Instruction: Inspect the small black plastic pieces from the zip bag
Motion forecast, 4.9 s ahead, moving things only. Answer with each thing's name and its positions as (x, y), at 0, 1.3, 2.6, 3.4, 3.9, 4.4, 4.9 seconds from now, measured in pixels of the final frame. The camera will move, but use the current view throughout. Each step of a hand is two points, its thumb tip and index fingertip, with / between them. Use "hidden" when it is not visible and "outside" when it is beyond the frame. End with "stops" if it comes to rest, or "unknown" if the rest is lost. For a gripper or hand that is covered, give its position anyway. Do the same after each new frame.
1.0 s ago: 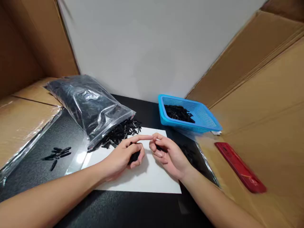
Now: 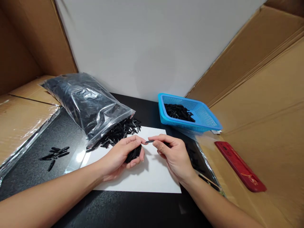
left hand: (143, 139)/(146, 145) (147, 141)/(144, 149) (150, 146)/(149, 153) (151, 146)/(148, 152) (148, 143)/(143, 151) (148, 145)/(143, 150) (144, 149)/(144, 153)
right hand: (151, 141)/(148, 140) (148, 144)/(145, 141) (147, 146)/(143, 144) (150, 140)/(154, 150) (157, 136)/(153, 136) (151, 146)/(145, 146) (149, 148)/(144, 151)

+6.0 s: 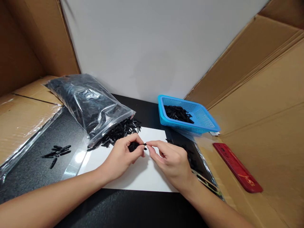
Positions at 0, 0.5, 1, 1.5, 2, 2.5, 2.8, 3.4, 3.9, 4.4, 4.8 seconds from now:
handful of black plastic pieces: (133, 146) (136, 150) (133, 145) (131, 146) (134, 152) (134, 152) (133, 153) (134, 146) (134, 148) (131, 144) (130, 145)
small bunch of black plastic pieces: (168, 149) (170, 148) (172, 147) (170, 145) (168, 143) (165, 144) (168, 144) (167, 149) (168, 146) (166, 149) (164, 151)
left hand: (145, 147)/(143, 152) (145, 149)/(144, 155) (147, 145)/(143, 149) (146, 141)/(141, 147) (149, 143)/(145, 151) (145, 137)/(148, 151) (145, 147)/(145, 143) (152, 145)/(147, 155) (151, 144)/(150, 152) (147, 139)/(147, 145) (144, 136)/(144, 143)
right hand: (152, 145)/(146, 148) (150, 147)/(146, 151) (158, 141)/(155, 142) (159, 138)/(157, 140) (163, 130)/(165, 140) (149, 141)/(148, 143) (151, 141)/(150, 142) (149, 143)/(148, 150) (154, 142)/(153, 147) (152, 138)/(155, 145) (147, 145)/(144, 144)

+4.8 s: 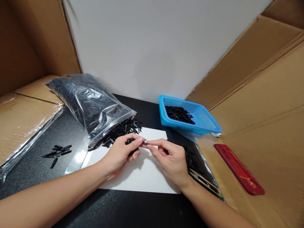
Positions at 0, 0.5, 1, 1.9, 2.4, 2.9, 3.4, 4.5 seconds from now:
handful of black plastic pieces: (131, 145) (131, 151) (132, 150) (128, 140) (128, 140) (128, 140) (128, 140) (131, 145)
small bunch of black plastic pieces: (165, 151) (169, 147) (169, 149) (157, 148) (159, 149) (161, 153) (158, 150) (159, 149)
left hand: (146, 136)/(145, 144) (146, 143)/(148, 140) (147, 139)/(147, 145) (144, 135)/(141, 142) (143, 136)/(140, 142) (144, 137)/(141, 143) (145, 138)/(142, 143) (147, 139)/(145, 145)
right hand: (149, 146)/(145, 144) (152, 143)/(148, 140) (153, 144)/(148, 141) (158, 135)/(149, 136) (153, 142)/(152, 141) (158, 139)/(156, 151) (157, 143)/(157, 149) (151, 136)/(154, 143)

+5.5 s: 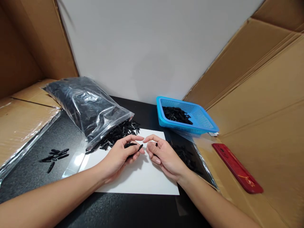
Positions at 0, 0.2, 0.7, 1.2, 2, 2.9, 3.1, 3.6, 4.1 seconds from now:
handful of black plastic pieces: (130, 149) (129, 147) (132, 152) (130, 150) (129, 147) (134, 154) (133, 153) (134, 154) (134, 157)
small bunch of black plastic pieces: (156, 150) (157, 148) (158, 145) (159, 148) (158, 147) (160, 150) (159, 149) (160, 147) (160, 144)
left hand: (142, 145)/(144, 139) (144, 146)/(142, 141) (143, 140)/(142, 146) (146, 144)/(146, 148) (147, 149)/(140, 147) (146, 144)/(146, 145) (146, 144)/(143, 150) (145, 141)/(145, 150) (143, 146)/(148, 141)
right hand: (145, 142)/(146, 145) (143, 145)/(143, 147) (149, 145)/(151, 144) (148, 147)/(150, 149) (149, 142)/(146, 142) (154, 136)/(157, 144) (153, 139)/(153, 139) (146, 144)/(149, 150) (150, 141)/(156, 148)

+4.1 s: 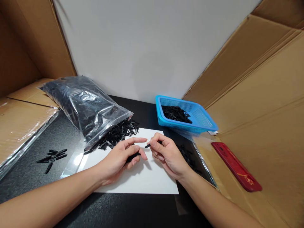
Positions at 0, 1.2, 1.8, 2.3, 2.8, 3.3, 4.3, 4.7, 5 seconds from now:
handful of black plastic pieces: (133, 156) (131, 156) (130, 150) (131, 156) (130, 158) (129, 148) (128, 148) (128, 149) (126, 146)
small bunch of black plastic pieces: (159, 144) (163, 145) (162, 148) (160, 146) (160, 144) (162, 145) (157, 150) (160, 145) (155, 149)
small black plastic piece: hidden hidden hidden (145, 146) (145, 145) (147, 147) (144, 156) (145, 148) (139, 139)
left hand: (142, 146)/(147, 141) (146, 154)/(145, 152) (149, 149)/(145, 155) (143, 141)/(144, 159) (140, 143)/(146, 160) (143, 147)/(144, 149) (138, 150)/(138, 154) (144, 143)/(143, 157) (143, 142)/(139, 151)
right hand: (149, 140)/(155, 147) (149, 142)/(148, 146) (158, 131)/(159, 144) (146, 143)/(144, 145) (147, 143)/(145, 143) (147, 142)/(151, 148) (145, 150)/(153, 156) (146, 143)/(152, 149) (153, 136)/(143, 137)

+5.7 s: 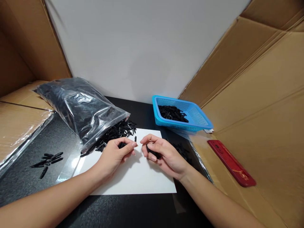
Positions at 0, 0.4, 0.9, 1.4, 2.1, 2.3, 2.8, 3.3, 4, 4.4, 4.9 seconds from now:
handful of black plastic pieces: (122, 146) (125, 150) (126, 155) (125, 154) (125, 157) (124, 157) (127, 161) (124, 159) (128, 162) (130, 157) (132, 156)
small bunch of black plastic pieces: (153, 151) (153, 146) (156, 137) hidden hidden hidden hidden hidden hidden hidden hidden
small black plastic piece: (135, 139) (141, 148) (145, 138) hidden hidden hidden hidden hidden hidden hidden hidden
small black plastic piece: hidden hidden hidden hidden hidden hidden (138, 151) (144, 147) (146, 148) (147, 146) hidden
left hand: (139, 141)/(136, 150) (140, 144)/(138, 159) (137, 140)/(139, 154) (134, 138)/(141, 146) (135, 140)/(144, 145) (130, 137)/(143, 142) (135, 140)/(146, 147) (132, 147)/(138, 148) (141, 157)/(145, 150) (145, 149)/(141, 155) (147, 161)/(147, 161)
right hand: (147, 144)/(143, 143) (142, 146)/(141, 148) (147, 133)/(147, 137) (171, 106)/(172, 109) (159, 131)/(162, 144) (157, 135)/(155, 139) (143, 151)/(139, 153) (147, 148)/(146, 147) (147, 148)/(149, 150) (149, 146)/(149, 147) (141, 152)/(133, 151)

